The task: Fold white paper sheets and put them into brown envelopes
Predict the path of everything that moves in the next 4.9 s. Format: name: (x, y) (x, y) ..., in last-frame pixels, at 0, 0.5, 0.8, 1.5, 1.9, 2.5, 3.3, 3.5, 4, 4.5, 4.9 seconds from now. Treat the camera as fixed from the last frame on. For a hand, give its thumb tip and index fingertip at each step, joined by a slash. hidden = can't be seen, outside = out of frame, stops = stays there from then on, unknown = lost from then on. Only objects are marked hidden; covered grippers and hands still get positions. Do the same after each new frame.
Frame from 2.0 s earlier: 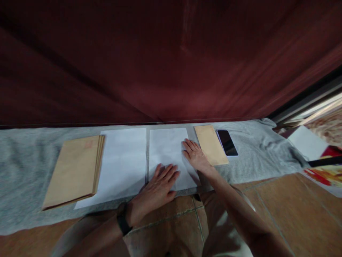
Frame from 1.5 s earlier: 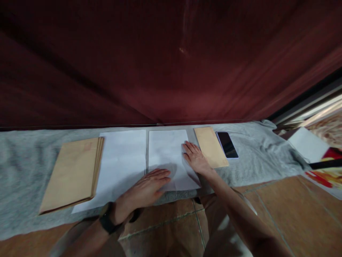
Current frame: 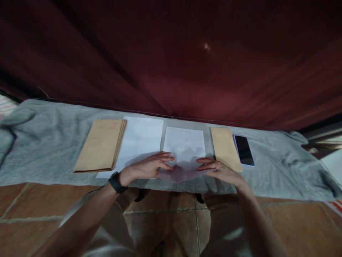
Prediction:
white paper sheet: (184, 156) (186, 151) (186, 149) (186, 147) (185, 146) (185, 145) (185, 143) (184, 143) (185, 143) (184, 142) (184, 147)
left hand: (162, 175)/(173, 173) (168, 165)/(169, 164) (169, 157)/(169, 159) (168, 151)/(165, 154) (166, 149)/(165, 150) (167, 145)/(166, 142) (169, 142)/(168, 145) (168, 143)/(167, 146) (169, 143)/(167, 140) (168, 142)/(167, 139) (168, 147)/(167, 144)
right hand: (203, 174)/(197, 173) (204, 165)/(200, 163) (205, 160)/(201, 160) (203, 153)/(206, 160) (203, 153)/(204, 157) (203, 149)/(204, 152) (202, 147)/(204, 148) (202, 146)/(204, 149) (202, 145)/(204, 147) (203, 143)/(203, 146) (204, 147)/(204, 149)

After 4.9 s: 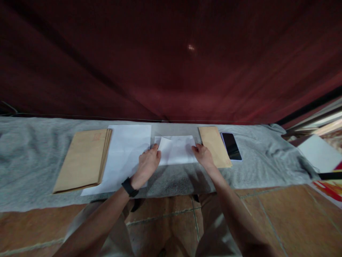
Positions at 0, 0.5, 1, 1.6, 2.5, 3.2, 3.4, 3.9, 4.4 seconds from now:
right hand: (194, 148)/(194, 150) (193, 148)/(195, 149) (192, 147)/(195, 148) (192, 145)/(195, 146) (192, 145)/(196, 144) (176, 151)/(179, 141) (176, 151)/(179, 142) (174, 152)/(176, 141) (174, 154)/(175, 144)

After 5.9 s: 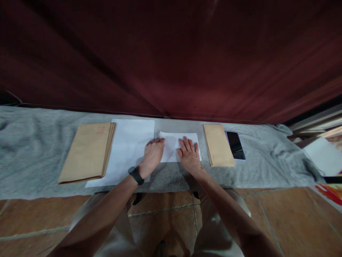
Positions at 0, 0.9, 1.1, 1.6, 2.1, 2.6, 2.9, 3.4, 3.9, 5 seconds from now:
left hand: (162, 145)/(164, 142) (178, 153)/(179, 143) (179, 154)/(180, 143) (177, 155)/(182, 145) (175, 154)/(178, 143) (178, 153)/(176, 142) (178, 153)/(176, 142) (178, 153)/(176, 141) (178, 153)/(179, 143) (178, 156)/(180, 145)
right hand: (179, 150)/(180, 140) (182, 151)/(181, 141) (186, 149)/(186, 140) (172, 147)/(172, 138) (176, 145)/(177, 137) (182, 147)/(184, 137) (186, 147)/(190, 138) (180, 148)/(180, 139) (182, 149)/(184, 139) (181, 149)/(180, 140)

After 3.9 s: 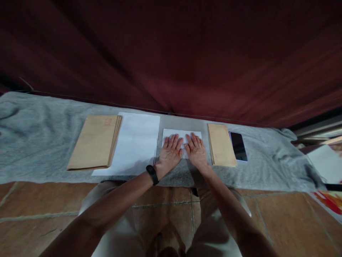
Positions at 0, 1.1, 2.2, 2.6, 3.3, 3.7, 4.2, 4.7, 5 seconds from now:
left hand: (181, 150)/(183, 140) (182, 152)/(184, 142) (181, 147)/(181, 137) (177, 145)/(180, 135) (179, 144)/(176, 133) stops
right hand: (185, 146)/(188, 136) (184, 146)/(184, 137) (187, 143)/(188, 135) (180, 143)/(180, 135) (189, 143)/(196, 135) (186, 144)/(187, 135) (189, 144)/(193, 136) (190, 146)/(193, 136) (187, 150)/(188, 141)

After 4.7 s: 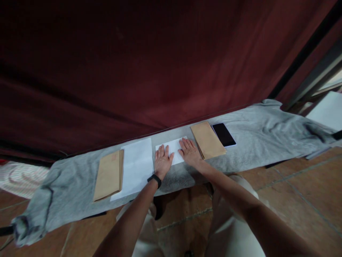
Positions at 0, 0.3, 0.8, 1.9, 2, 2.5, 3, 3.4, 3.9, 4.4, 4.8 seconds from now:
white paper sheet: (173, 152) (173, 152) (174, 151) (174, 152) (175, 152) (174, 151) (174, 151) (174, 152) (174, 152) (174, 149) (177, 146)
left hand: (172, 154)/(167, 147) (172, 155)/(167, 147) (172, 155)/(166, 147) (170, 155)/(165, 148) (173, 153)/(171, 146) (178, 152)/(176, 144) (172, 151)/(169, 144) (167, 152)/(162, 146) (166, 155)/(164, 148) (178, 155)/(172, 145) (183, 152)/(176, 139)
right hand: (180, 151)/(180, 142) (179, 156)/(177, 148) (183, 153)/(184, 144) (185, 152)/(186, 144) (186, 152)/(186, 144) (180, 151)/(179, 145) (179, 153)/(179, 145) (181, 152)/(184, 142) (188, 148)/(190, 143) (184, 143)/(184, 145) (185, 139)/(180, 140)

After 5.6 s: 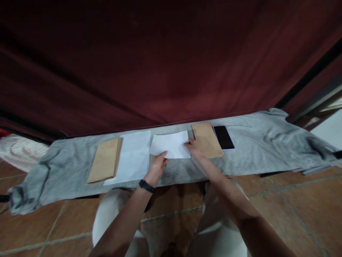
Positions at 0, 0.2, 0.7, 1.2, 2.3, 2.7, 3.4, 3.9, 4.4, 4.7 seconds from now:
left hand: (167, 152)/(164, 149) (167, 156)/(163, 154) (169, 164)/(170, 161) (177, 150)/(173, 142) (174, 148)/(175, 141) (174, 148)/(175, 139) (171, 149)/(171, 141) stops
right hand: (185, 144)/(184, 145) (186, 146)/(185, 145) (186, 145)/(185, 142) (186, 145)/(185, 142) (174, 148)/(176, 141) stops

